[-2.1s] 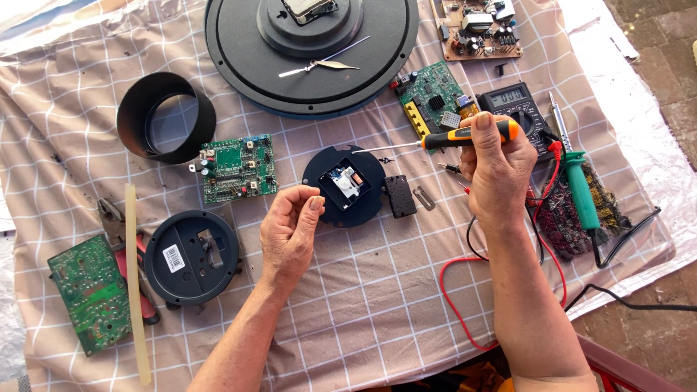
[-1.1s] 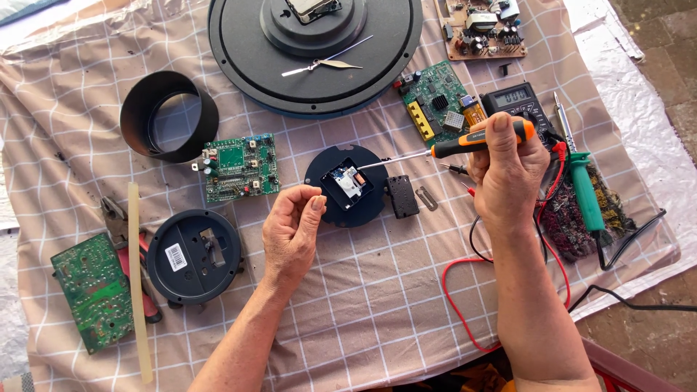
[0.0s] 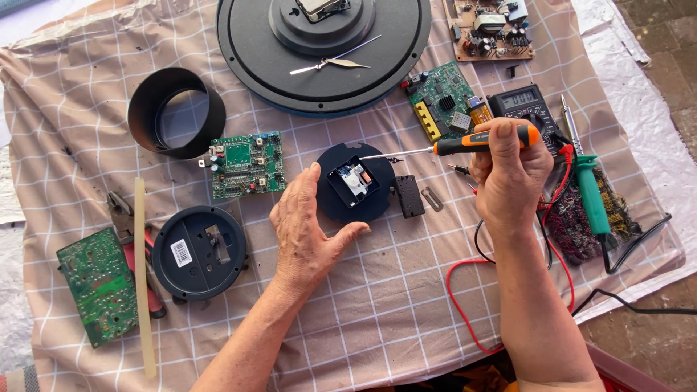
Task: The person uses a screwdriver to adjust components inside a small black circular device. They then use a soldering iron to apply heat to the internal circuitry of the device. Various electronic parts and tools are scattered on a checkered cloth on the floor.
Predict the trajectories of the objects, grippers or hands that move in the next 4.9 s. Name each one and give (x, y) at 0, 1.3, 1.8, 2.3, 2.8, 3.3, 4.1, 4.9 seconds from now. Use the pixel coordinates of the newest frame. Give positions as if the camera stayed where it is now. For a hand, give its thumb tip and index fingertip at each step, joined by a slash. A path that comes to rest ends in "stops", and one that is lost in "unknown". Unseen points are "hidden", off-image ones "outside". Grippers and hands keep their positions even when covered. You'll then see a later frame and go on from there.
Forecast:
orange and black screwdriver: (461, 144) (478, 157) (469, 161) (482, 159) (476, 161) (476, 159) (463, 165) (478, 162)
right hand: (506, 122)/(484, 129) (532, 124)/(504, 146) (512, 130)/(495, 147) (531, 125)/(512, 148) (515, 132)/(502, 148) (530, 127)/(502, 146) (508, 134)/(487, 150) (523, 131)/(505, 147)

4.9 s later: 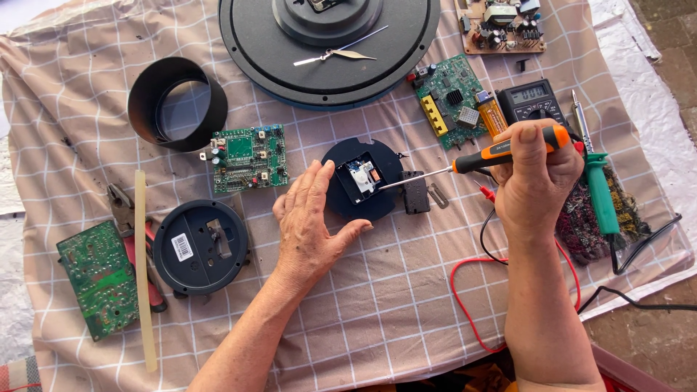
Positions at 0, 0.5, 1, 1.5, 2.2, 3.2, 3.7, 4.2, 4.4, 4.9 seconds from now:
orange and black screwdriver: (481, 158) (507, 124) (472, 127) (432, 176) stops
black multimeter probe: (482, 171) (482, 171) (482, 171) (480, 169) (477, 166) (476, 168) (461, 172) (467, 177) stops
right hand: (529, 127)/(509, 143) (563, 109)/(549, 121) (488, 124)/(496, 124) (450, 153)/(451, 156) (487, 168)/(482, 160) (482, 178)/(478, 165) (470, 173)/(465, 163) (591, 98)/(591, 104) (559, 101)/(564, 106) (490, 126)/(506, 112)

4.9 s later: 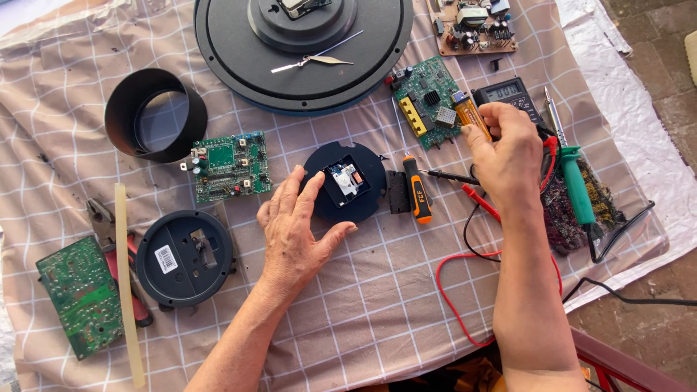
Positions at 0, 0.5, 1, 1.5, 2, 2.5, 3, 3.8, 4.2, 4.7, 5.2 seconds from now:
orange and black screwdriver: (414, 177) (414, 177) (415, 180) (417, 177) (457, 132) (488, 115) (477, 128) (477, 147) (477, 148) (463, 153) (458, 155)
right hand: (468, 125)/(483, 111) (439, 154)/(416, 145) (427, 178)/(398, 169) (425, 171)/(397, 160) (440, 140)/(453, 122) (470, 118)/(486, 116) (455, 129)/(470, 121) (443, 129)/(449, 139) (445, 129)/(451, 140) (430, 136)/(437, 141) (422, 141)/(431, 144)

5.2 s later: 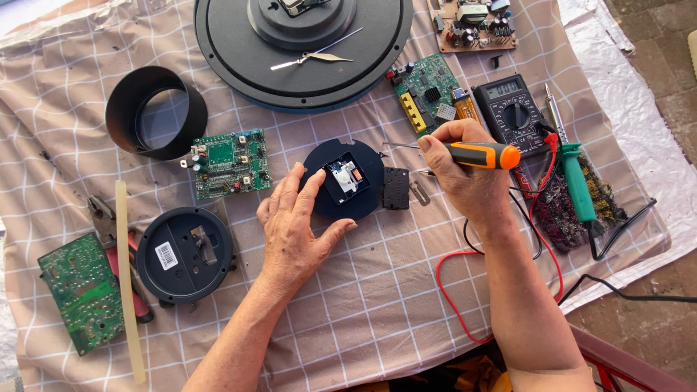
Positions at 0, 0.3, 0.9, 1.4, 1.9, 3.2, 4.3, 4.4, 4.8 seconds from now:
orange and black screwdriver: (460, 152) (459, 154) (455, 156) (450, 161) (445, 166) (464, 171) (461, 160) (461, 161) (472, 159)
right hand: (423, 138)/(432, 142) (419, 140)/(428, 144) (417, 141)/(424, 146) (413, 149)/(417, 150) (408, 155)/(411, 153) (416, 146)/(407, 155) (408, 151)/(412, 172) (407, 153)/(413, 173) (420, 144)/(418, 166)

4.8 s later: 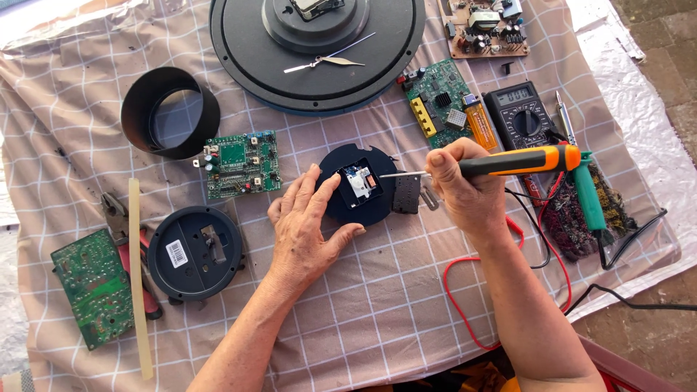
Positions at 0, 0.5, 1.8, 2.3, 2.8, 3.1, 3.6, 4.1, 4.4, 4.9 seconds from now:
orange and black screwdriver: (481, 166) (475, 172) (469, 171) (468, 176) (503, 164) (524, 148) (450, 184) (437, 200) (437, 207) (419, 212)
right hand: (429, 149)/(427, 171) (426, 157)/(428, 173) (416, 162)/(421, 182) (418, 161)/(422, 176) (454, 136)/(454, 153) (482, 113)/(483, 129) (423, 164)/(421, 155) (434, 170)/(418, 174) (437, 175)/(421, 180) (410, 189)/(401, 164)

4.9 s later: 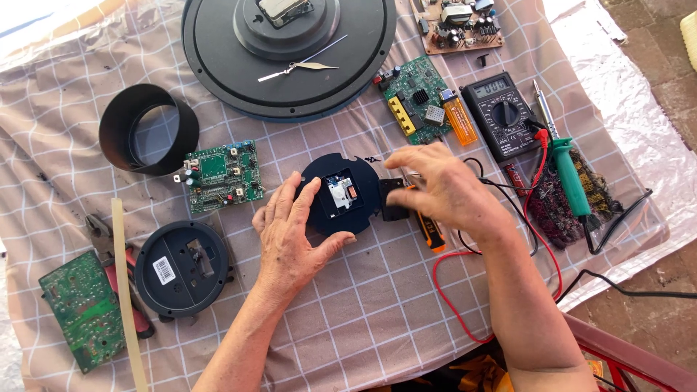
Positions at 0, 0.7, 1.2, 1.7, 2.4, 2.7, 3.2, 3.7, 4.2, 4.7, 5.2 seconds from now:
small black round device with exposed mechanism: (340, 194) (337, 191) (333, 188) (332, 189) (339, 196) (335, 198) (330, 212) stops
small black rectangular cover: (393, 199) (397, 195) (375, 218) stops
black multimeter probe: (435, 176) (435, 176) (435, 176) (448, 176) hidden hidden hidden hidden hidden (442, 205) (442, 205)
left hand: (354, 238)/(317, 181) (352, 233)/(313, 179) (349, 231)/(310, 179) (349, 231)/(312, 180) (340, 224)/(307, 180) (342, 219)/(309, 177) (336, 226)/(294, 184) (341, 222)/(304, 177) (150, 304)/(136, 303) (133, 324)/(117, 318) (272, 302)/(268, 296)
right hand: (391, 190)/(381, 167) (386, 224)/(372, 162) (454, 165)/(450, 158) (433, 184)/(432, 171) (392, 152)/(396, 157) (393, 158)/(397, 154) (396, 168)/(402, 163) (404, 163)/(407, 158) (406, 164)/(410, 162) (524, 170)/(523, 169) (519, 236)/(521, 229)

